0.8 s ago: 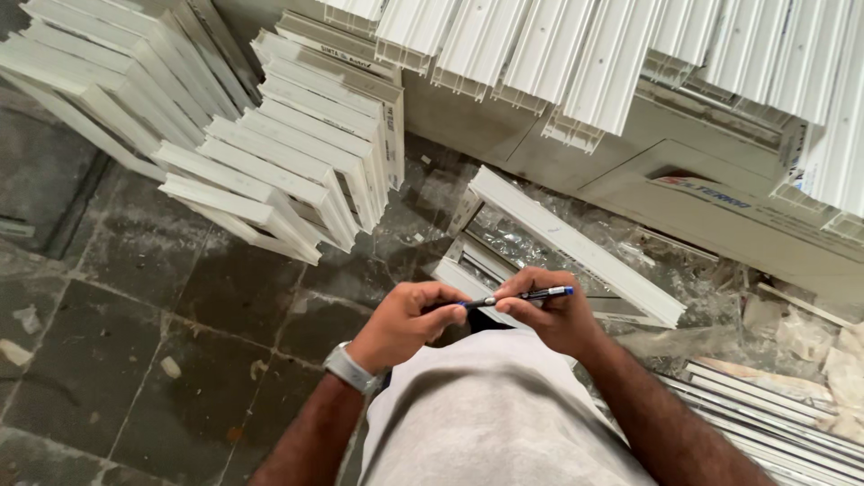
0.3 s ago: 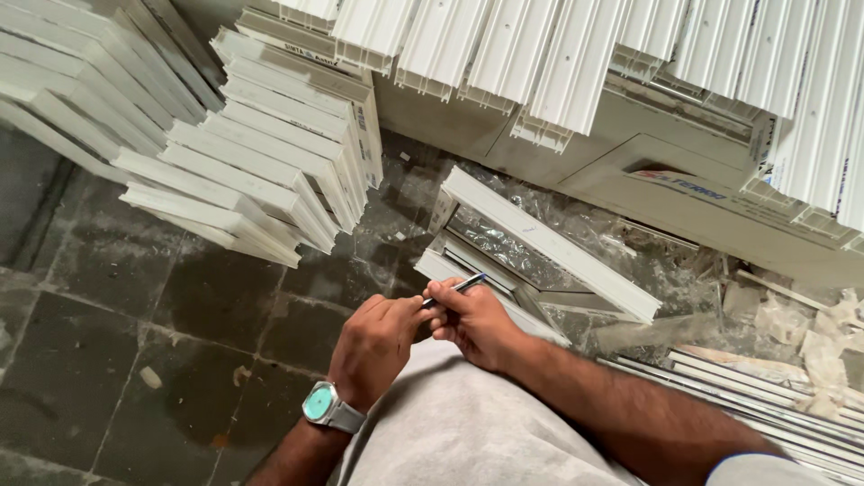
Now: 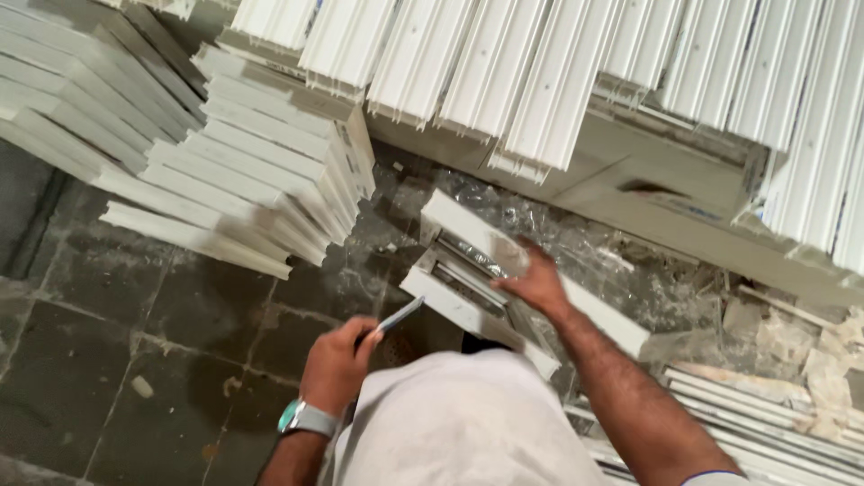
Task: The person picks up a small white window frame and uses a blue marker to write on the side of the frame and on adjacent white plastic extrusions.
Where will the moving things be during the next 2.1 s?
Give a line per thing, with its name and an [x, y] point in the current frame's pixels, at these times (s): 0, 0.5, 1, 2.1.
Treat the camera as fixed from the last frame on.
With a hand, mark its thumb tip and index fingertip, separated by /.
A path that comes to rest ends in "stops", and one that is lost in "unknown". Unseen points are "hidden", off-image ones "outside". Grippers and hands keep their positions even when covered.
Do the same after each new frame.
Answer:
blue marker pen: [391, 321] [376, 414] [412, 397] [377, 389]
small white window frame: [520, 274] [505, 216] [532, 191] [562, 159]
small white window frame: [479, 317] [502, 253] [519, 220] [546, 185]
left hand: [382, 331]/[375, 324] [370, 418]/[371, 428] [413, 401]/[412, 403] [383, 408]/[383, 406]
right hand: [491, 285]/[519, 233] [548, 267]/[551, 230] [569, 225]/[563, 178] [544, 212]/[544, 199]

